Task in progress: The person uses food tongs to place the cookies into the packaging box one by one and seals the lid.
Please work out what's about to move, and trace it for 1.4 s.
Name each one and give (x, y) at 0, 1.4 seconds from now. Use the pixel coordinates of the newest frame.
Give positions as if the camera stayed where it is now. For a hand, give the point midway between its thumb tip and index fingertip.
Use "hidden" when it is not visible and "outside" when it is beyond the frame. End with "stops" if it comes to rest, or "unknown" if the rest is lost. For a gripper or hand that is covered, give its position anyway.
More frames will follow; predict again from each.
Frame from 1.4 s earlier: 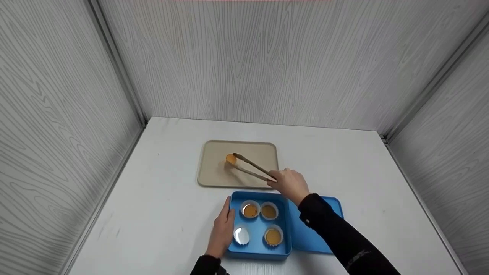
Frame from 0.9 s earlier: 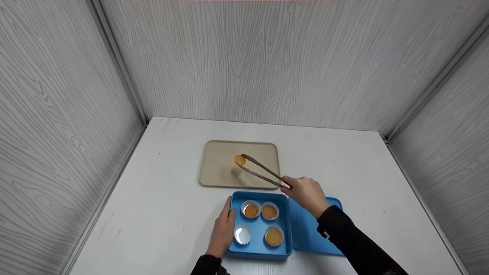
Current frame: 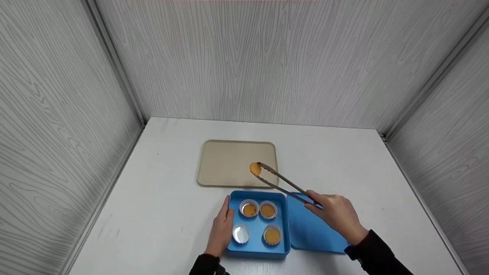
metal tongs with red handles: (290, 190) (288, 230)
round golden cookie: (255, 168) (245, 212)
right hand: (302, 197) (301, 236)

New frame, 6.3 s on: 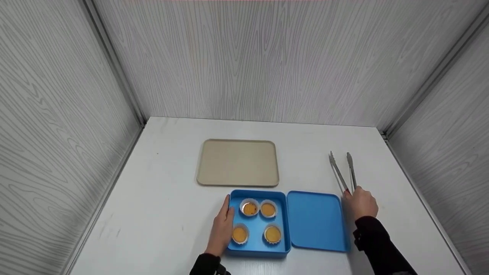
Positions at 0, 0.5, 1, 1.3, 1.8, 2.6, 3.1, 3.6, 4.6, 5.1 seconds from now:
blue square box lid: (316, 221) (316, 221) (316, 221) (316, 221) (316, 221) (316, 221) (316, 221) (316, 221) (317, 220) (323, 212)
right hand: (346, 193) (343, 196) (343, 195) (344, 187) (322, 199) (306, 225) (307, 233) (304, 239) (304, 247) (314, 226)

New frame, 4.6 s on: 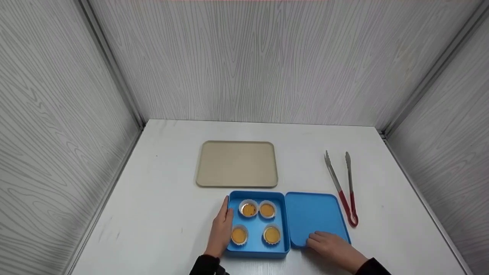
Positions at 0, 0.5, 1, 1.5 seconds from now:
blue square box lid: (316, 220) (322, 212) (319, 201) (314, 193)
right hand: (303, 247) (312, 226) (320, 207) (319, 198)

